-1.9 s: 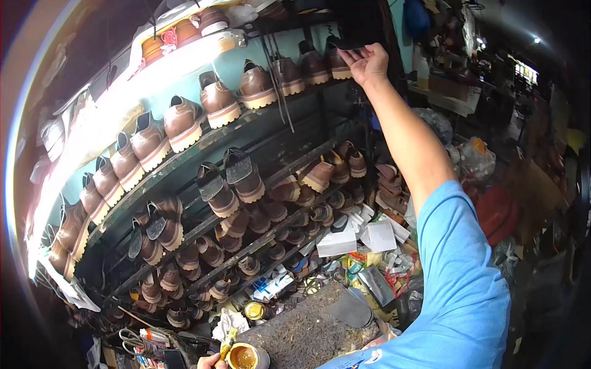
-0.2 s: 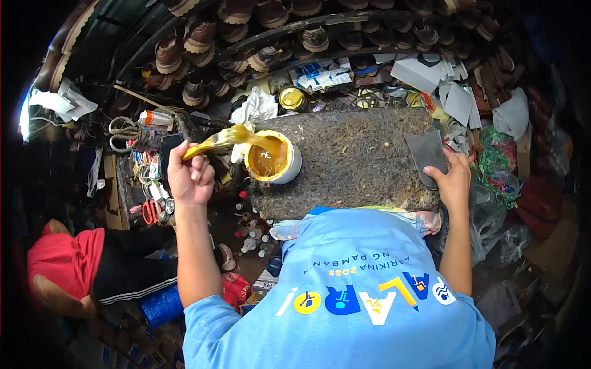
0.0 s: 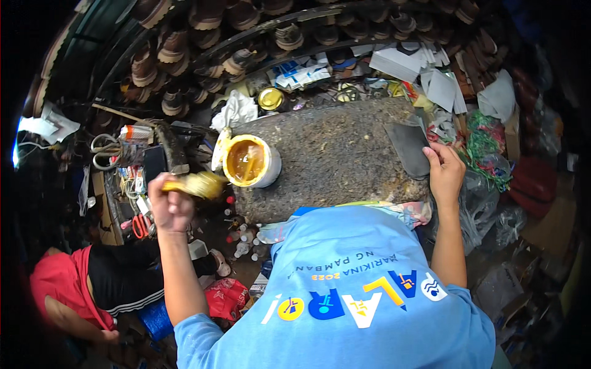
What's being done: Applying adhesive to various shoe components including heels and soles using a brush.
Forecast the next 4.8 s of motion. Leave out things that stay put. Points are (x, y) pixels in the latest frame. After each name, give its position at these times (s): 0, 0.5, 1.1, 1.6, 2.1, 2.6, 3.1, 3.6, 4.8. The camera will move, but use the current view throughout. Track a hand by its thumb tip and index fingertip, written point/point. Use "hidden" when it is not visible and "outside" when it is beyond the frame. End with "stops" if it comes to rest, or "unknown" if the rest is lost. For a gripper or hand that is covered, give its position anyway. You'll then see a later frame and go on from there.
yellow glue brush: (187, 185) (188, 121) (346, 143) (354, 135) (340, 125) (326, 143) (320, 143) (336, 156) (338, 167)
dark gray heel pad: (410, 149) (350, 148) (358, 151) (357, 152) (353, 153) (352, 148) stops
left hand: (161, 175)/(171, 182) (135, 152)/(154, 136) (351, 149)/(346, 151) (352, 139)/(348, 140) (338, 118)/(330, 122) (321, 133)/(314, 135) (320, 142)/(316, 139) (334, 150)/(332, 150) (338, 165)/(337, 164)
right hand: (424, 151)/(430, 146) (360, 149)/(368, 138) (360, 192)/(364, 178) (359, 192)/(362, 181) (358, 193)/(361, 181) (358, 192)/(362, 179) (359, 193)/(363, 181) (360, 193)/(364, 180) (381, 190)/(390, 193)

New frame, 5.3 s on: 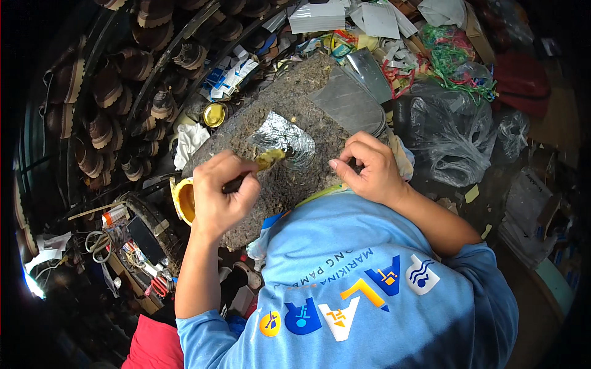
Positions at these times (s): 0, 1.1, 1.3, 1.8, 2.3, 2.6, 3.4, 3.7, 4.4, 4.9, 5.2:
yellow glue brush: (254, 167) (218, 143) (229, 147) (253, 146) (281, 188) (275, 181) (253, 174) (271, 197) (218, 209) (213, 191) (207, 192)
left hand: (250, 177)/(252, 170) (217, 146)/(219, 141) (230, 152)/(230, 150) (253, 148)/(252, 146) (285, 200)/(282, 198) (273, 194)/(274, 190) (254, 181)/(253, 177) (268, 207)/(267, 205) (212, 241)/(209, 232) (209, 209)/(208, 205) (200, 212)/(198, 202)
right hand: (335, 166)/(348, 165) (336, 167)/(348, 164) (336, 166)/(347, 162) (326, 178)/(326, 143) (333, 145)/(328, 132) (325, 141)/(323, 131) (328, 151)/(325, 144) (325, 150)/(322, 143) (327, 126)/(310, 120) unknown

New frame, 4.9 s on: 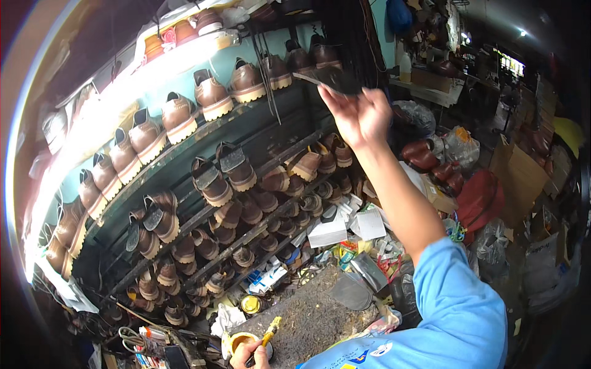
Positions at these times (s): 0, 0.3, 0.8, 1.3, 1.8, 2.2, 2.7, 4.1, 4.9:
yellow glue brush: (266, 338) (258, 340) (251, 338) (246, 339) (233, 347) (211, 354) (185, 350) (310, 313) (292, 307)
dark gray heel pad: (330, 81) (310, 35) (299, 49) hidden hidden hidden hidden hidden hidden
dark gray heel pad: (351, 292) (351, 292) (351, 292) (351, 292) (351, 289) (352, 290) (337, 297) (315, 318) (310, 318)
left hand: (261, 348)/(261, 344) (251, 351)/(251, 345) (243, 348)/(243, 343) (237, 343)/(236, 339) (230, 343)/(230, 347) (191, 352)/(199, 358) (164, 354)/(174, 354) (311, 315)/(307, 317) (289, 302)/(285, 307)
right hand: (366, 90)/(346, 82) (327, 36)/(316, 30) (313, 44)/(312, 44) (326, 53)/(316, 55) (357, 297)/(362, 271) (365, 282)/(366, 272) (347, 290)/(349, 285) (333, 341)/(331, 332) (332, 341)/(330, 333)

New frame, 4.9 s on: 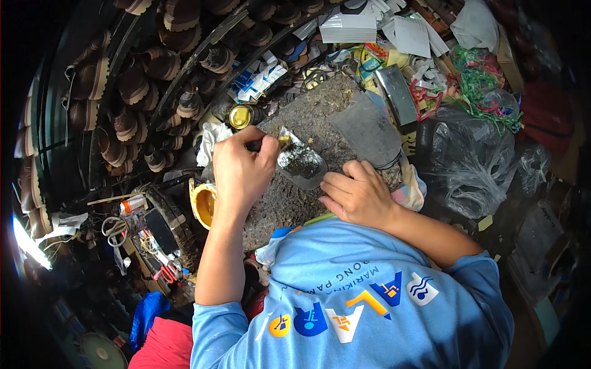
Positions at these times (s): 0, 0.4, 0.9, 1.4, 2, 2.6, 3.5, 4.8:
yellow glue brush: (272, 143) (275, 149) (273, 178) (275, 189) (295, 187) (294, 191) (286, 194) (296, 210)
left hand: (266, 137)/(261, 142) (272, 151)/(271, 149) (261, 176)/(263, 179) (268, 185)/(269, 186) (289, 180)/(289, 182) (292, 188)/(293, 187) (273, 207)/(278, 201) (290, 214)/(288, 215)
right hand: (327, 201)/(326, 188) (327, 201)/(327, 188) (328, 200)/(329, 188) (330, 200)/(329, 188) (331, 198)/(332, 187) (339, 195)/(346, 190) (340, 192)/(347, 184) (342, 162)/(343, 149)

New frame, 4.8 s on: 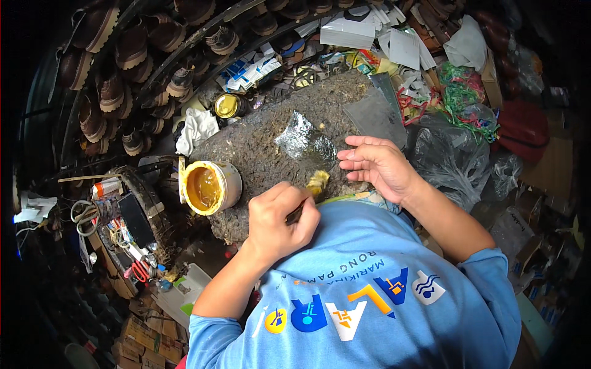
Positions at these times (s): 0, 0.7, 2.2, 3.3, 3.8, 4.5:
yellow glue brush: (307, 194) (266, 184) (254, 188) (188, 186) (192, 181) (183, 184)
left hand: (300, 197)/(298, 198) (256, 199)/(257, 194) (245, 204)/(243, 197) (162, 202)/(173, 195) (169, 203)/(180, 199) (161, 207)/(171, 200)
right hand: (351, 150)/(345, 140) (356, 146)/(346, 142) (332, 145)/(333, 145) unknown

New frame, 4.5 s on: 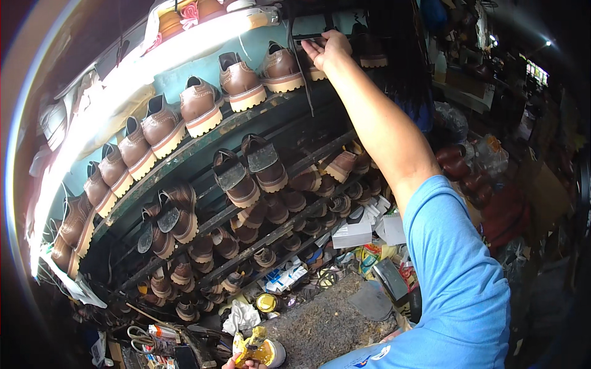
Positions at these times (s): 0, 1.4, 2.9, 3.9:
yellow glue brush: (248, 349) (245, 357) (227, 352) (318, 332)
dark gray heel pad: (370, 301) (370, 301) (375, 303) (333, 328)
left hand: (229, 359)/(238, 356) (227, 366)/(237, 360) (202, 354)/(211, 358) (320, 337)/(319, 334)
right hand: (325, 34)/(321, 35) (305, 43)/(336, 39) (390, 296)/(394, 289) (356, 347)/(353, 338)

